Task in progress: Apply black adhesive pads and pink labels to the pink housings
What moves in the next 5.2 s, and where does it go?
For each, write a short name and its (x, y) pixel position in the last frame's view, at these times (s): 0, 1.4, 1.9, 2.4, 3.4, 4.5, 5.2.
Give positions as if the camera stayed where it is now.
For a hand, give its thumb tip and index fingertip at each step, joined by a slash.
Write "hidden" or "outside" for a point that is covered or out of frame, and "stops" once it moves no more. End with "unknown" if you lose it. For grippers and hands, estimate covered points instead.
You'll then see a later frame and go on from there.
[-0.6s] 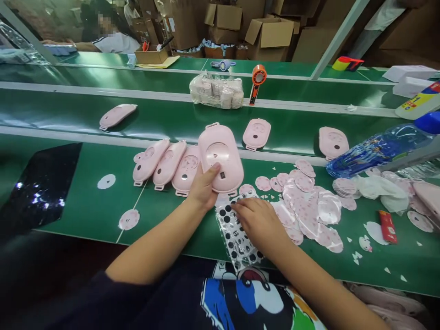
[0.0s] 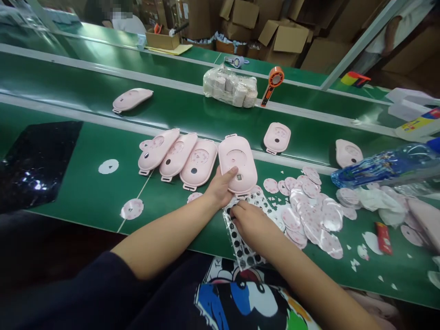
pink plastic housing: (237, 164) (237, 168) (241, 164) (242, 163) (245, 162) (257, 181) (257, 186)
black round adhesive pad: hidden hidden (251, 189) (251, 189) hidden (253, 206) (247, 211)
round pink patterned label: hidden hidden hidden hidden hidden (287, 188) (255, 192)
left hand: (238, 167)/(230, 158) (238, 172)/(229, 163) (241, 181)/(230, 157) (242, 182)/(230, 158) (244, 185)/(238, 160) (252, 193)/(249, 172) (252, 189)/(250, 177)
right hand: (238, 217)/(233, 219) (243, 228)/(240, 233) (258, 193)/(264, 192) (257, 191)/(267, 192) (249, 190)/(257, 177) (302, 200)/(292, 189) (264, 197)/(258, 188)

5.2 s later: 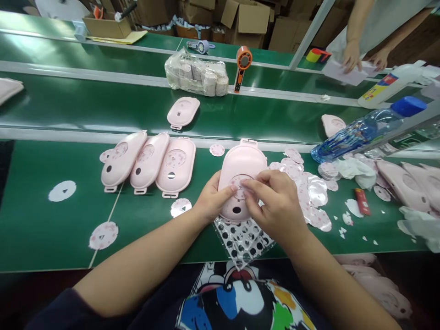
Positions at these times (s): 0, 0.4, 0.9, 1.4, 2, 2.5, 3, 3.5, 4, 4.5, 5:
pink plastic housing: (242, 181) (242, 182) (237, 177) (252, 179) (220, 85) (228, 104) stops
pink plastic housing: (183, 112) (183, 112) (183, 112) (183, 112) (183, 112) (222, 139) (264, 168) (258, 185) (257, 192) stops
black round adhesive pad: (236, 210) (237, 210) (238, 202) (264, 212) (195, 106) (209, 107) (233, 108) stops
round pink patterned label: (241, 188) (240, 186) (238, 178) (258, 188) (191, 97) (205, 99) (230, 102) stops
round pink patterned label: hidden hidden hidden hidden hidden hidden (281, 195) (265, 190) (262, 195) (261, 200) (260, 199)
left hand: (237, 185)/(234, 172) (237, 182)/(235, 173) (230, 178)/(229, 170) (249, 192)/(235, 173) (198, 82)/(191, 83) unknown
right hand: (250, 191)/(243, 183) (243, 189)/(239, 188) (261, 209)/(254, 209) (256, 191)/(263, 162) (316, 223)/(312, 197) (304, 223)/(293, 213) (291, 198)/(283, 197) (273, 207)/(259, 189) (266, 201)/(260, 191) (268, 204)/(267, 196) (271, 197)/(267, 198)

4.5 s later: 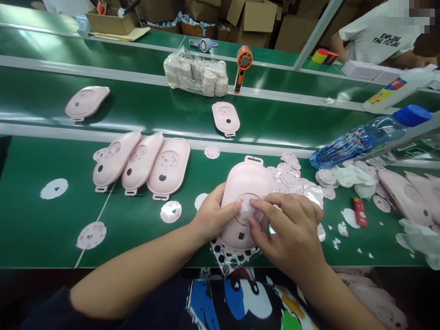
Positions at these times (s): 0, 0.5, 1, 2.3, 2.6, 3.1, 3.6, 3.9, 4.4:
pink plastic housing: (246, 202) (246, 203) (246, 202) (203, 158) (201, 156) (200, 157) (216, 164) (212, 162) (210, 162)
round pink patterned label: (248, 209) (248, 208) (249, 208) (185, 160) (171, 159) (174, 161) (207, 175) (202, 173) (203, 175)
left hand: (242, 202)/(240, 185) (244, 204)/(240, 185) (243, 205)/(238, 184) (194, 161)/(184, 146) (186, 159)/(182, 146) (189, 160)/(185, 149) (211, 177)/(200, 156) (210, 176)/(195, 153) (210, 177)/(193, 152)
right hand: (255, 214)/(254, 206) (259, 207)/(255, 208) (254, 211)/(276, 175) (223, 206)/(217, 204) (223, 209)/(218, 207) (228, 214)/(225, 221) (239, 198)/(239, 196) (238, 194)/(240, 195) (238, 194)/(241, 197)

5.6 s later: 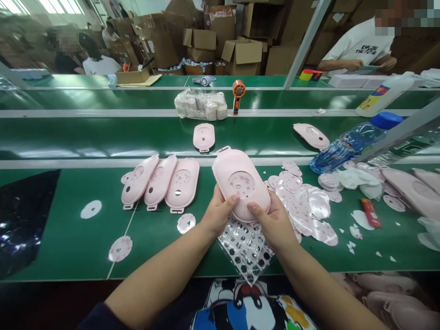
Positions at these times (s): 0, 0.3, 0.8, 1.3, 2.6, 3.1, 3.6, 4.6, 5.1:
pink plastic housing: (241, 184) (247, 169) (310, 114) (277, 167) stops
pink plastic housing: (203, 137) (203, 137) (203, 137) hidden (242, 188) (254, 200) (254, 199) (238, 182) (218, 166)
round pink patterned label: (241, 185) (259, 159) (279, 122) (284, 137) stops
black round adhesive pad: (260, 184) (269, 179) (277, 130) (283, 142) stops
round pink patterned label: hidden hidden hidden hidden (276, 195) (250, 202) (248, 206) (234, 185) (211, 171)
left hand: (238, 194)/(231, 180) (238, 172)/(229, 161) (253, 128)/(248, 128) unknown
right hand: (249, 201)/(254, 188) (275, 223)/(279, 198) (278, 252)/(275, 236) (291, 243)/(284, 233) (291, 208)/(285, 200) (261, 209)/(251, 204) (254, 207)/(248, 204) (264, 264)/(270, 275) unknown

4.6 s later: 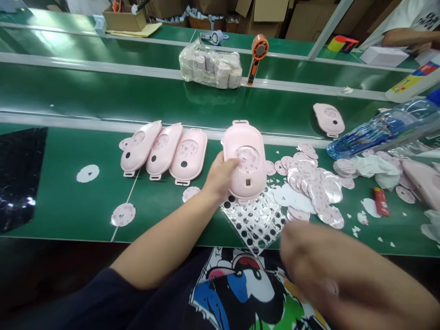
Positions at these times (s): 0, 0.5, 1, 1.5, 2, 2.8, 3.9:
pink plastic housing: (244, 160) (222, 145) (220, 148) (215, 148) (216, 148) (220, 145) (258, 152)
round pink patterned label: (247, 159) (223, 142) (222, 142) (221, 143) (220, 142) (230, 148) (261, 147)
black round adhesive pad: hidden hidden hidden hidden hidden (239, 172) (267, 172)
left hand: (240, 160)/(238, 153) (215, 146)/(213, 143) (214, 146)/(213, 144) (212, 146)/(210, 141) (213, 146)/(210, 142) (221, 152)/(216, 141) (255, 163)/(251, 145)

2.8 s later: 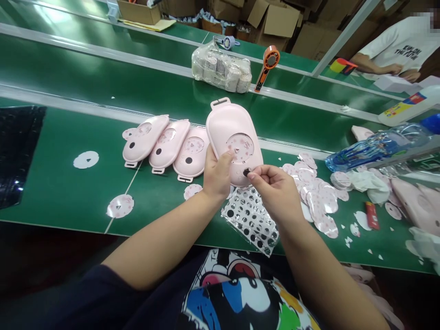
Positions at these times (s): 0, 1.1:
pink plastic housing: (234, 143) (267, 155)
round pink patterned label: (240, 148) (271, 150)
black round adhesive pad: (246, 172) (275, 175)
left hand: (231, 151)/(227, 140) (265, 164)/(260, 148)
right hand: (249, 174)/(252, 178) (289, 193)/(299, 173)

